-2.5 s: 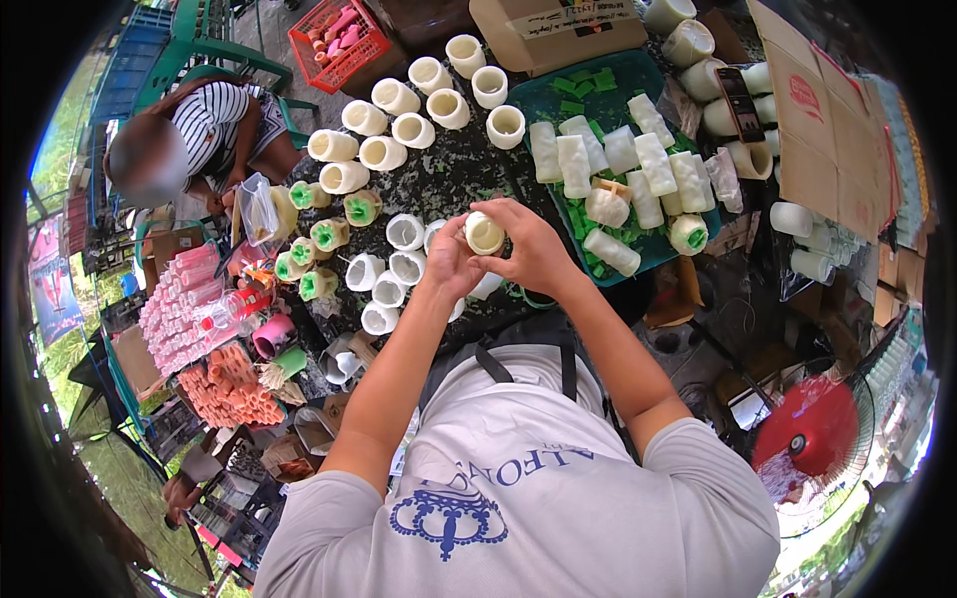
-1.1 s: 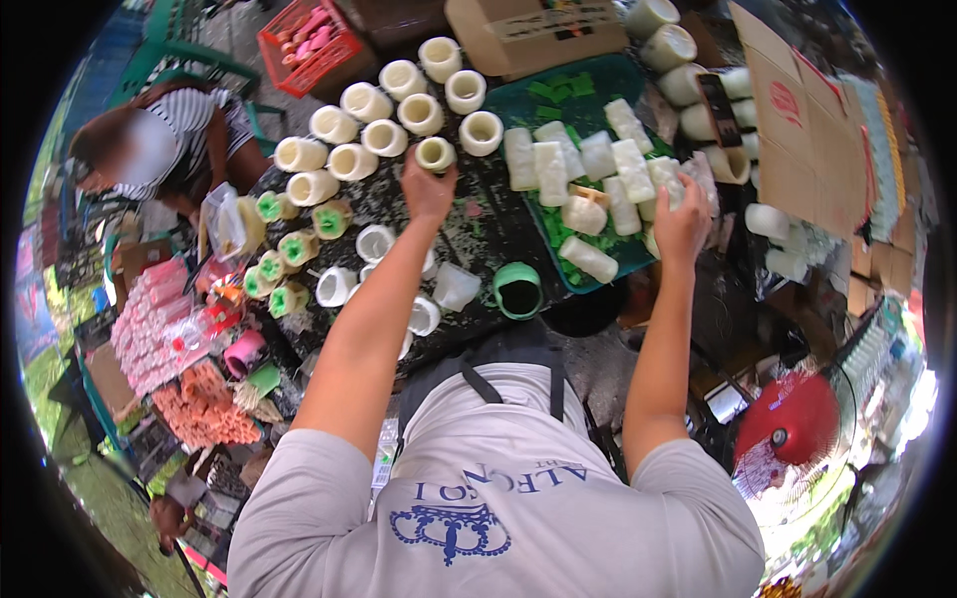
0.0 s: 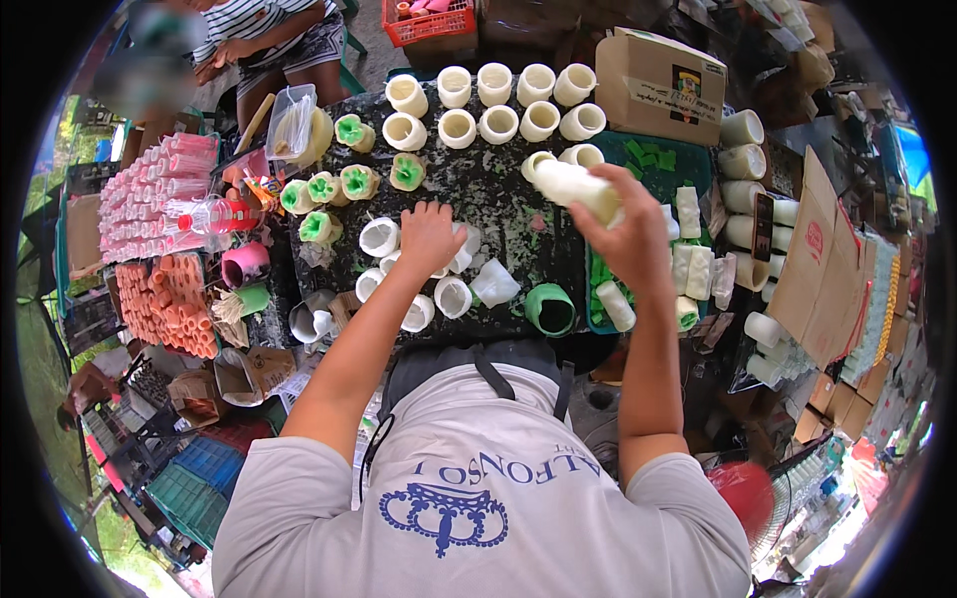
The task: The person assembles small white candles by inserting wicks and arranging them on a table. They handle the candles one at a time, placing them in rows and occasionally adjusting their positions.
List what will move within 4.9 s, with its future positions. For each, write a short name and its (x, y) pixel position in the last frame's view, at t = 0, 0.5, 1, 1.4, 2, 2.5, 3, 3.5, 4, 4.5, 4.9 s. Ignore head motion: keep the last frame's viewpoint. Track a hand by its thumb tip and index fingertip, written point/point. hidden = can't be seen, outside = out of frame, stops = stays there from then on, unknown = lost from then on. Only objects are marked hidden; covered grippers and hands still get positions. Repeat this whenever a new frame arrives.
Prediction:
slim cream candle mold: (576, 188) (572, 274) (593, 280) (600, 286) (600, 285) (569, 269) (531, 239) (485, 193) (497, 166) stops
slim cream candle mold: (698, 272) (698, 272) (698, 272) (698, 272) (698, 272) (698, 272) (698, 272) (698, 272) (698, 272) (708, 269) (549, 249)
left hand: (459, 232)/(445, 216) (507, 212)/(505, 173) (526, 246)/(540, 217) (511, 271)/(520, 259) (507, 279)/(526, 265) (522, 280)/(527, 245) (511, 260)/(503, 205) (500, 208)/(489, 180) (500, 177)/(490, 159) (469, 222)/(467, 202) (453, 229)/(452, 226)
right hand: (582, 206)/(598, 176) (573, 283)/(588, 257) (594, 292)/(611, 267) (598, 299)/(616, 275) (599, 298)/(618, 274) (572, 284)/(590, 256) (534, 253)/(551, 219) (568, 275)/(582, 259) (658, 287)/(674, 280) (706, 276)/(712, 276) (557, 258)/(564, 243)

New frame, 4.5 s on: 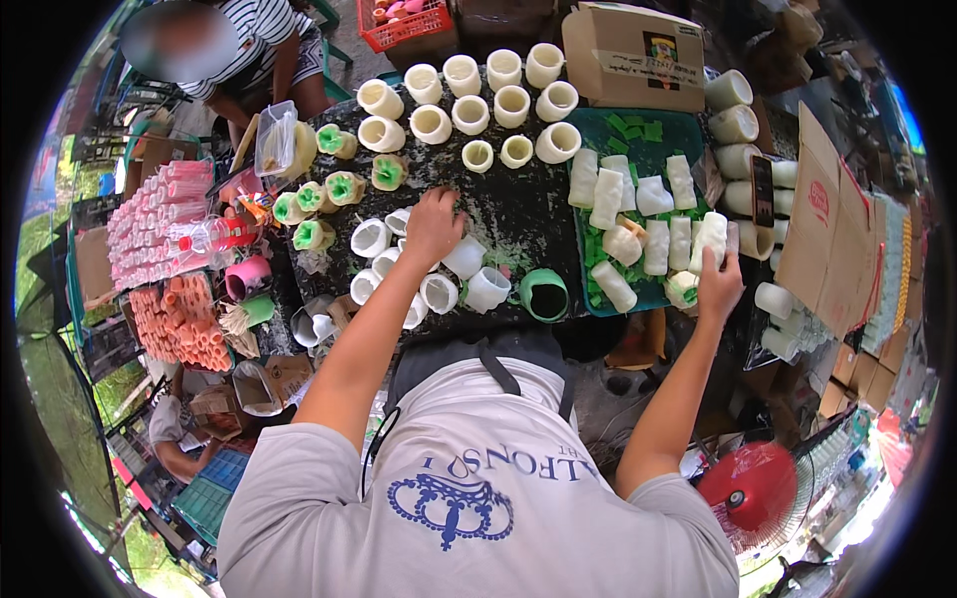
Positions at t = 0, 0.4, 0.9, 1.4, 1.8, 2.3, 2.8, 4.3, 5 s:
slim cream candle mold: (709, 242) (534, 233) (391, 242) (425, 227) (418, 224) (306, 235) (325, 257) (359, 246) (357, 247)
translucent white mold: (487, 290) (487, 290) (487, 290) (557, 237) (613, 194) (674, 147) (680, 135) stops
translucent white mold: (465, 257) (465, 257) (465, 257) (461, 239) (467, 238) (657, 176) (657, 155) (666, 152) (666, 152)
left hand: (459, 214)/(455, 194) (441, 222)/(441, 220) (412, 252)/(400, 229) (426, 243)/(414, 216) (413, 237)/(404, 210) (322, 245)/(299, 226) (335, 268)/(314, 249) (367, 259)/(352, 239) (365, 262)/(348, 243)
right hand: (707, 250)/(714, 250) (542, 241)/(550, 226) (490, 301)/(460, 251) (475, 270)/(446, 238) (463, 273)/(450, 246) (659, 167)/(681, 137) (640, 158)/(658, 145) (454, 233)/(451, 212) (445, 178)/(453, 170)

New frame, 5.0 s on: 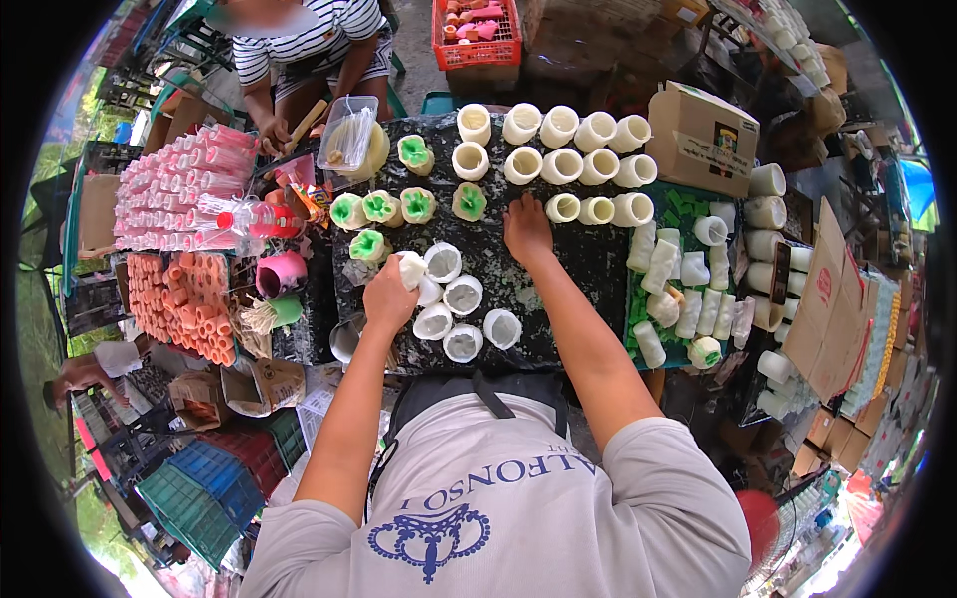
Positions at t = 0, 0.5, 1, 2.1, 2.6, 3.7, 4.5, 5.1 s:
right hand: (505, 217)/(513, 211) (509, 277)/(513, 269) (511, 263)/(524, 248) (509, 264)/(516, 254) (519, 289)/(520, 265) (495, 272)/(503, 241) (458, 248)/(489, 185) (482, 229)/(485, 194)

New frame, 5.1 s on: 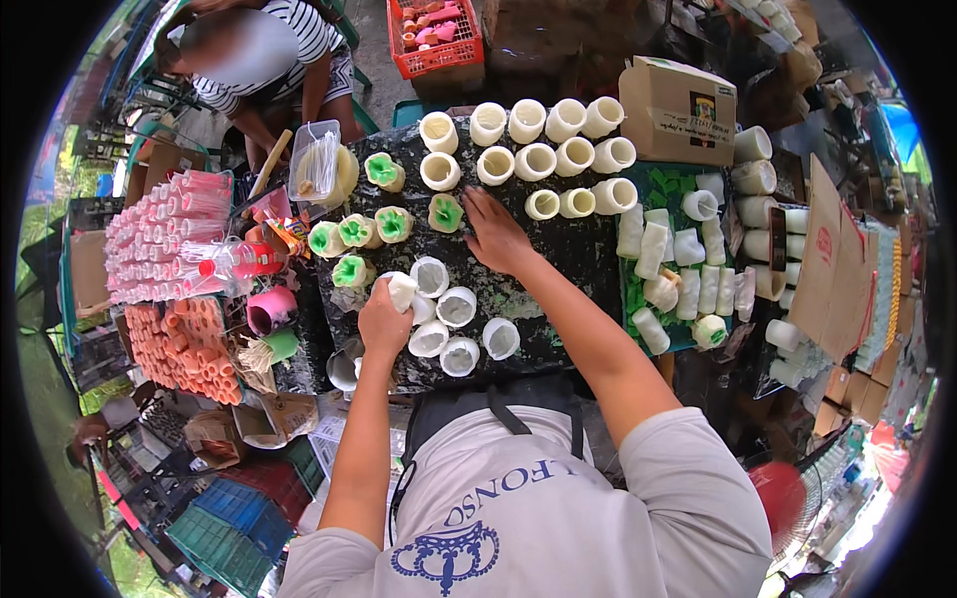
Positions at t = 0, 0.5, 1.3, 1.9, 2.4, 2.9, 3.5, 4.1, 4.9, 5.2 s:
right hand: (468, 235)/(466, 199) (484, 297)/(479, 264) (497, 242)/(487, 225) (530, 281)/(529, 277) (511, 291)/(530, 269) (541, 271)/(578, 274) (540, 232)/(576, 216) (575, 257)/(593, 231) (498, 319)/(528, 294) (546, 310)/(545, 311)

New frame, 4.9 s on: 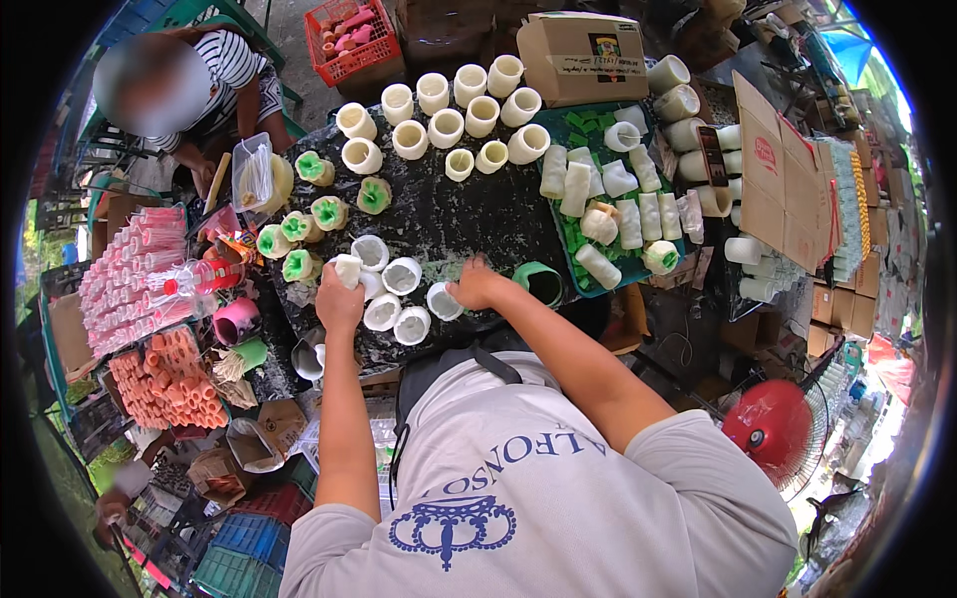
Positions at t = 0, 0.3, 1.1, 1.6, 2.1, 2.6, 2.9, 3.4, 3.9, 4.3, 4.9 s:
slim cream candle mold: (347, 271) (346, 273) (364, 257) (318, 276) (332, 281) (405, 209) (415, 186) stops
slim cream candle mold: (576, 190) (576, 190) (576, 190) (576, 190) (576, 190) (576, 183) (580, 186) (559, 205) (444, 237) (460, 234) (533, 223)
left hand: (356, 282)/(337, 268) (358, 282)/(338, 267) (379, 273)/(352, 246) (323, 294)/(301, 276) (342, 296)/(323, 273) (411, 228)/(388, 204) (417, 196)/(405, 175) (425, 208)/(401, 177) (459, 245)/(442, 231) (466, 252)/(460, 230) (425, 192)/(410, 167)
right hand: (444, 286)/(470, 258) (485, 265)/(485, 267) (488, 266)/(499, 234) (578, 235)/(584, 227) (581, 215)/(595, 206) (563, 197)/(590, 196) (571, 199)/(593, 200) (554, 212)/(569, 195) (489, 209)/(496, 193) (474, 246)/(462, 214) (528, 242)/(531, 218)

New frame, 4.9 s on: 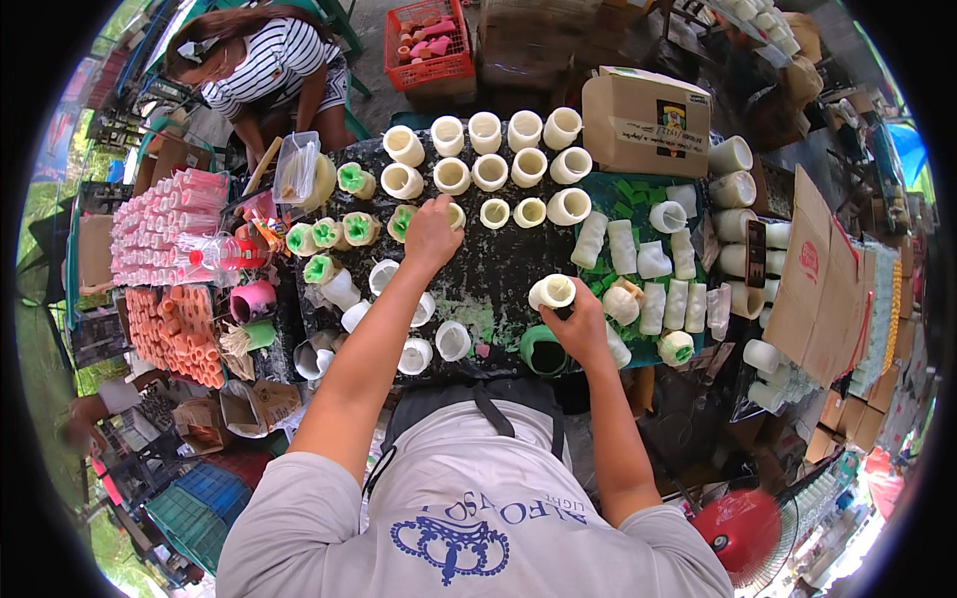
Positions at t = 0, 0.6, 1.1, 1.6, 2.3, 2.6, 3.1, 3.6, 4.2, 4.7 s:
slim cream candle mold: (552, 293) (556, 299) (487, 289) (470, 269) (461, 282) (458, 270) (446, 266) (415, 226) stops
cream mold with green wax: (402, 223) (402, 223) (402, 223) (402, 223) (405, 223) (402, 225) (411, 223) (396, 234) (392, 235) (387, 235)
left hand: (459, 229)/(449, 201) (468, 231)/(452, 194) (495, 328)/(480, 271) (457, 289)/(448, 262) (421, 231)/(393, 222) (429, 265)/(402, 224) (420, 244)/(407, 204) (404, 252)/(392, 214) (417, 252)/(402, 209) (400, 266)/(388, 241)
right hand: (544, 307)/(554, 284) (547, 313)/(558, 292) (485, 310)/(491, 278) (469, 288)/(475, 254) (455, 291)/(465, 264) (452, 283)/(463, 258) (441, 276)/(452, 253) (413, 237)/(424, 211) (425, 259)/(441, 236) (615, 287)/(627, 284)

